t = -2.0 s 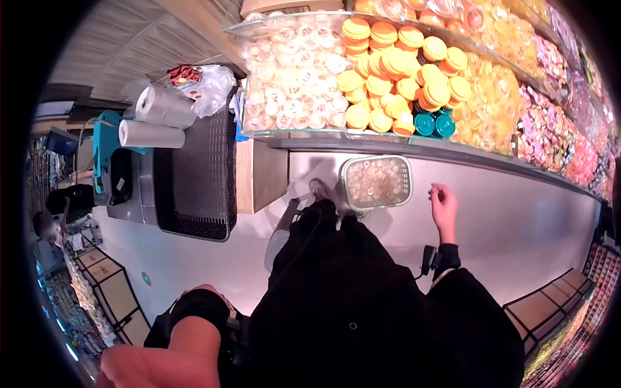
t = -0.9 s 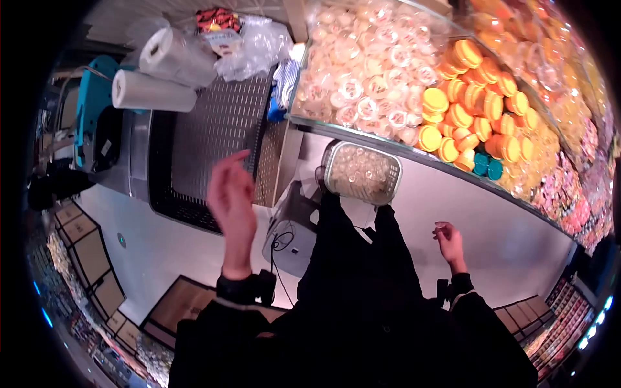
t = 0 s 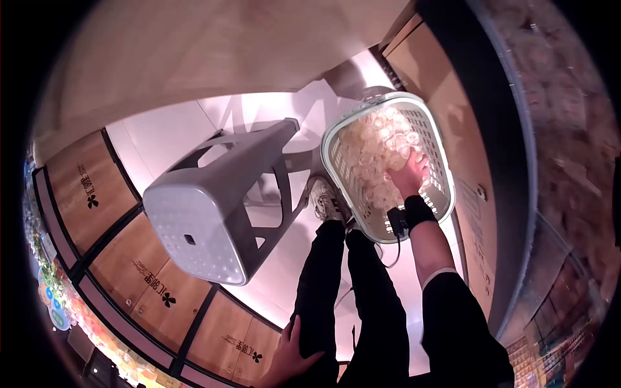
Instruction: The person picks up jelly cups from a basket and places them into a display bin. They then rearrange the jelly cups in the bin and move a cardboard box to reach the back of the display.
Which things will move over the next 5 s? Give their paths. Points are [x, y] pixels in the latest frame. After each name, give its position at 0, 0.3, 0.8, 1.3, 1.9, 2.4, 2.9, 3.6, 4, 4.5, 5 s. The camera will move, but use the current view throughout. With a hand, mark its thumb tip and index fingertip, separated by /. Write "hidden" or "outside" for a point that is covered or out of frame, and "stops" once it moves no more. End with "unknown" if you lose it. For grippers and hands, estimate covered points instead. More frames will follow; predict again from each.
handful of clear jelly cups: hidden [401, 155] [414, 258] hidden hidden hidden hidden hidden hidden hidden hidden
left hand: [324, 352]/[293, 314] [333, 350]/[302, 313] [357, 347]/[340, 312] unknown
right hand: [387, 169]/[409, 146] [390, 155]/[403, 143] [417, 254]/[411, 235] unknown

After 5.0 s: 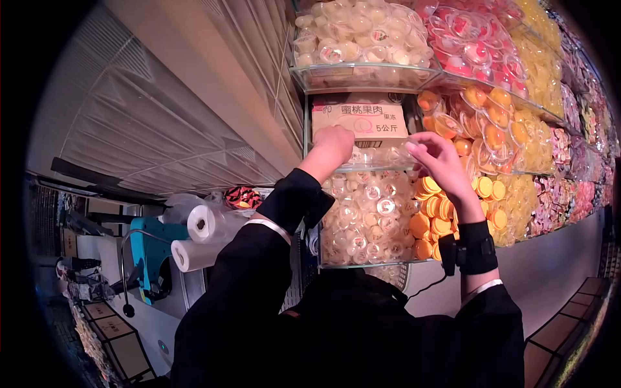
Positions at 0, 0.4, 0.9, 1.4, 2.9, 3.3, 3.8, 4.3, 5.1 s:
handful of clear jelly cups: [413, 148] [378, 133] hidden hidden hidden hidden hidden hidden hidden
left hand: [347, 145]/[342, 142] [343, 154]/[341, 153] [336, 151]/[341, 149] [339, 155]/[337, 153] [334, 149]/[327, 149] [335, 146]/[328, 145] [354, 156]/[356, 152] [352, 149]/[353, 148] [365, 154]/[363, 153]
right hand: [411, 145]/[411, 141] [367, 139]/[373, 136] [362, 147]/[360, 152] [364, 148]/[372, 155] [353, 151]/[358, 150] [355, 155]/[364, 155] [362, 146]/[360, 152] [371, 155]/[369, 153] [384, 151]/[383, 145]

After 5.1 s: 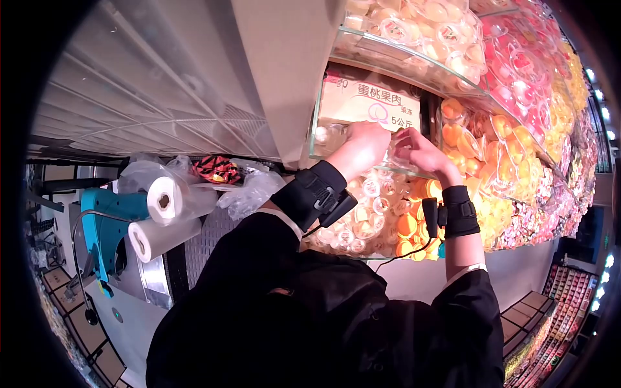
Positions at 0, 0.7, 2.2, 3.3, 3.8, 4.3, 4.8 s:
clear jelly cup: hidden hidden [404, 136] [384, 139] stops
right hand: [397, 149]/[395, 140] [409, 149]/[402, 136] [407, 134]/[409, 128] [393, 135]/[399, 137] [395, 136]/[392, 134] [423, 137]/[419, 132] [409, 147]/[408, 142]

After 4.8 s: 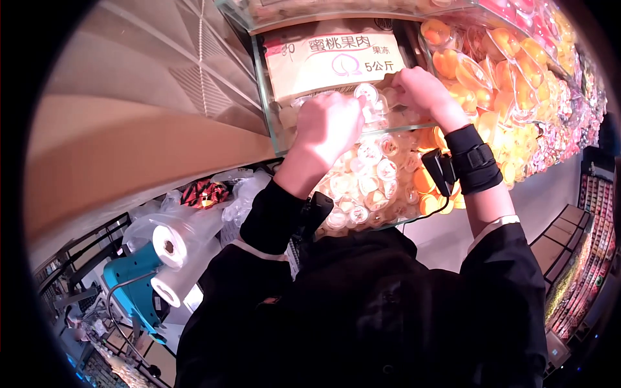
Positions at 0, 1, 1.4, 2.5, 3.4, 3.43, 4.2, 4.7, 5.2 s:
left hand: [356, 108]/[356, 102] [358, 106]/[351, 111] [358, 108]/[356, 106] [355, 108]/[356, 104] [356, 111]/[360, 96] [357, 112]/[362, 96] [316, 58]/[307, 62] [349, 103]/[334, 78] [332, 94]/[328, 83]
right hand: [399, 92]/[395, 86] [399, 103]/[403, 88] [401, 101]/[406, 88] [404, 83]/[404, 82] [367, 95]/[361, 89] [369, 95]/[364, 86] [370, 112]/[370, 97] stops

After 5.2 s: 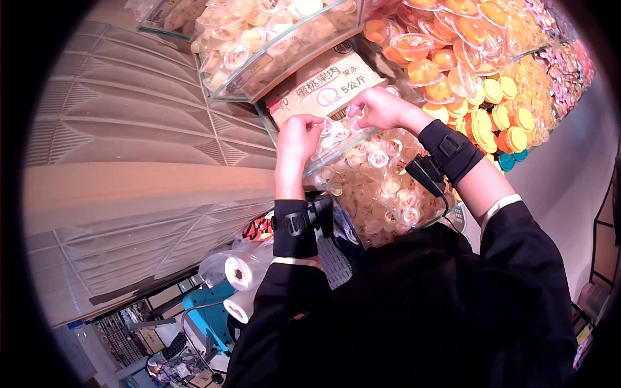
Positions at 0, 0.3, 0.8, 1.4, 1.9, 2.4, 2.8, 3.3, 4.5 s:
left hand: [321, 124]/[317, 117] [323, 124]/[319, 114] [319, 125]/[312, 110] [315, 121]/[312, 118] [316, 113]/[314, 113] [326, 135]/[316, 132] [320, 129]/[317, 128] [334, 126]/[329, 125] [285, 121]/[292, 112]
right hand: [358, 125]/[353, 112] [355, 122]/[352, 112] [342, 115]/[337, 111] [346, 130]/[339, 123] [345, 128]/[340, 124] [344, 130]/[341, 124] [345, 128]/[340, 124] [359, 110]/[357, 104] [330, 115]/[329, 104]

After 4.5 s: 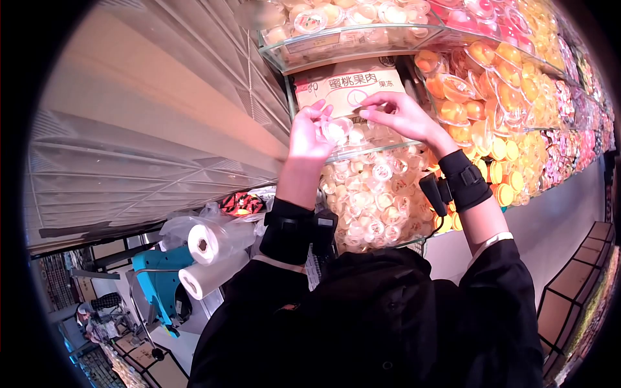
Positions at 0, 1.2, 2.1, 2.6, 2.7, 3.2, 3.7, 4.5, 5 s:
handful of clear jelly cups: hidden hidden hidden hidden hidden hidden [396, 231] [410, 255] [432, 321]
handful of clear jelly cups: hidden hidden hidden hidden hidden hidden [405, 239] [435, 255] [479, 284]
left hand: [318, 105]/[323, 99] [352, 158]/[334, 146] [359, 114]/[348, 108] [356, 130]/[346, 120] [370, 128]/[360, 118] [419, 295]/[417, 287] [398, 239]/[399, 226] [412, 249]/[413, 249] [434, 314]/[437, 304]
right hand: [366, 117]/[365, 107] [320, 127]/[319, 125] [552, 340]/[554, 329] [540, 348]/[541, 339] [542, 340]/[542, 333] [445, 265]/[445, 261] [400, 239]/[410, 231] [437, 253]/[432, 247] [485, 276]/[477, 270]

